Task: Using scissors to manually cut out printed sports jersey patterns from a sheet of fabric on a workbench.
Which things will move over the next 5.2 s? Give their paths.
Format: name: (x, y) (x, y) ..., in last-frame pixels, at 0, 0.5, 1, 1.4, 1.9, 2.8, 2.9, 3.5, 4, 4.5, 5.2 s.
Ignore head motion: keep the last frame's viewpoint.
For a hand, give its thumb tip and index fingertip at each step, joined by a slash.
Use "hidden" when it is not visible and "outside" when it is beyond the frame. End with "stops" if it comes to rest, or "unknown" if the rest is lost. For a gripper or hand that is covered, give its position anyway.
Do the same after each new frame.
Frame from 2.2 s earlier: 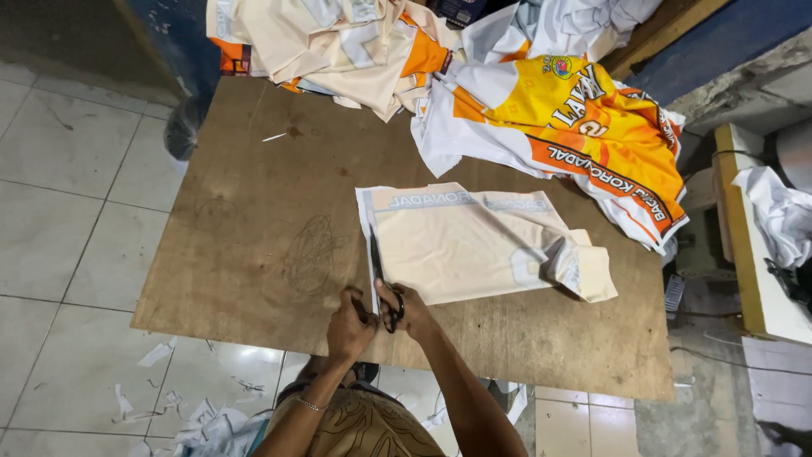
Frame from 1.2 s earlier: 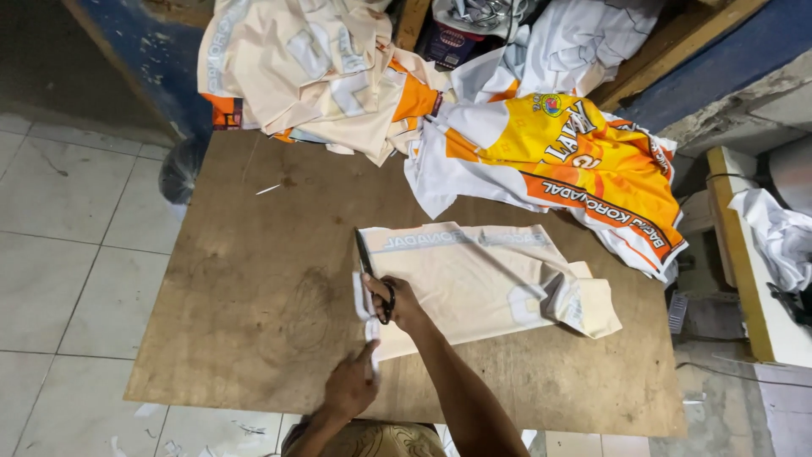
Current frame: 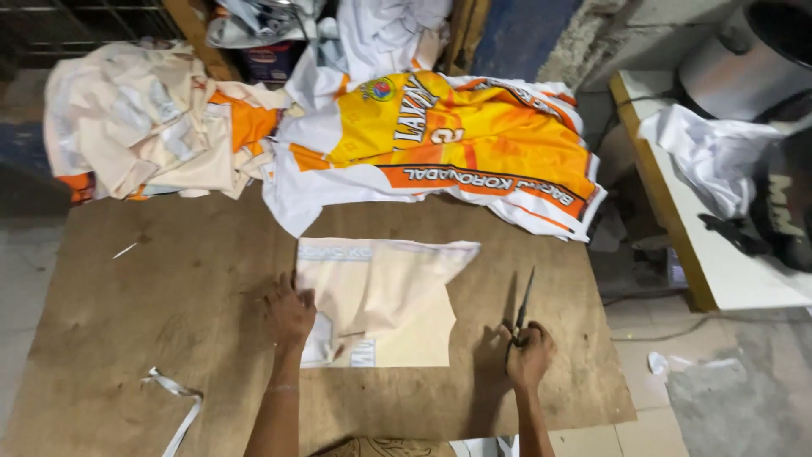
black-handled scissors: (521, 317) (509, 314) (503, 328) (498, 328) (512, 303) (529, 308) (534, 313) (549, 294) (551, 286) (544, 299) (544, 299)
cream jersey panel with number 8: (374, 302) (359, 264) (156, 120) (158, 129) stops
orange and yellow Team Lakay 22 fabric sheet: (431, 150) (431, 150) (431, 150) (431, 150) (424, 155) (427, 152) (427, 152) (423, 139) (450, 145) (382, 245) outside
left hand: (310, 293)/(283, 275) (304, 212)/(298, 201) (232, 116)/(213, 112) (357, 183)/(350, 169) (380, 162)/(374, 162) (331, 233)/(330, 224) (354, 237)/(358, 228) (484, 187)/(482, 184) (470, 172)/(466, 165) (294, 322)/(285, 311) outside/(79, 441)
right hand: (502, 328)/(517, 337) (503, 341)/(517, 333) (488, 346)/(515, 346) (486, 356)/(505, 355) (503, 338)/(521, 316) (517, 334)/(537, 325) (521, 335)/(540, 326) (533, 318)/(556, 305) (534, 312)/(560, 300) (406, 322)/(413, 306) outside

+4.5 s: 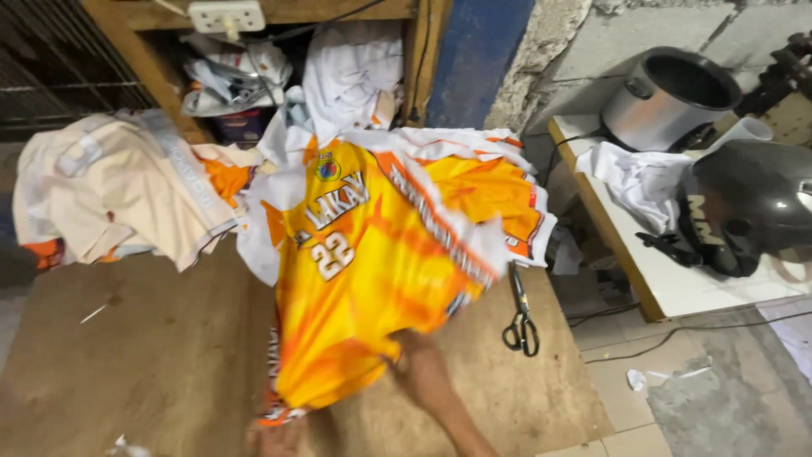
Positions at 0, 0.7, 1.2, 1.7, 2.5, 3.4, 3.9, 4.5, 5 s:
orange and yellow Team Lakay 22 fabric sheet: (362, 273) outside outside (224, 414) (320, 293) (306, 312) (321, 350) (305, 194) (303, 333)
left hand: (277, 358)/(268, 349) outside outside/(110, 444) (75, 261)/(48, 268) (134, 430)/(113, 428) (119, 423)/(123, 427) (272, 412)/(271, 398) (71, 333)/(79, 333) outside
right hand: (388, 345)/(394, 330) outside outside (500, 301)/(504, 287) (491, 368)/(509, 335) (523, 342)/(529, 338) outside (518, 272)/(512, 268) (538, 422)/(539, 409)

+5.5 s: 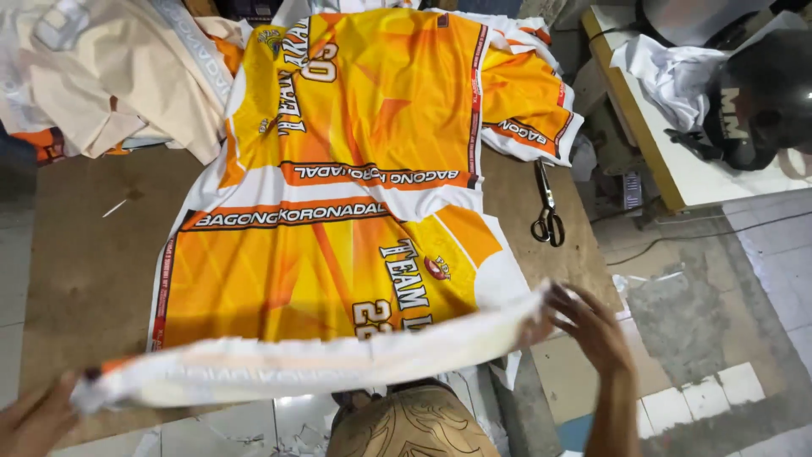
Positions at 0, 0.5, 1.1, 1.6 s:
orange and yellow Team Lakay 22 fabric sheet: (343, 235) (344, 221) (346, 185) (332, 215)
right hand: (577, 307)/(563, 289) (457, 200)/(455, 197) (479, 182)/(491, 164) (478, 300)/(495, 268)

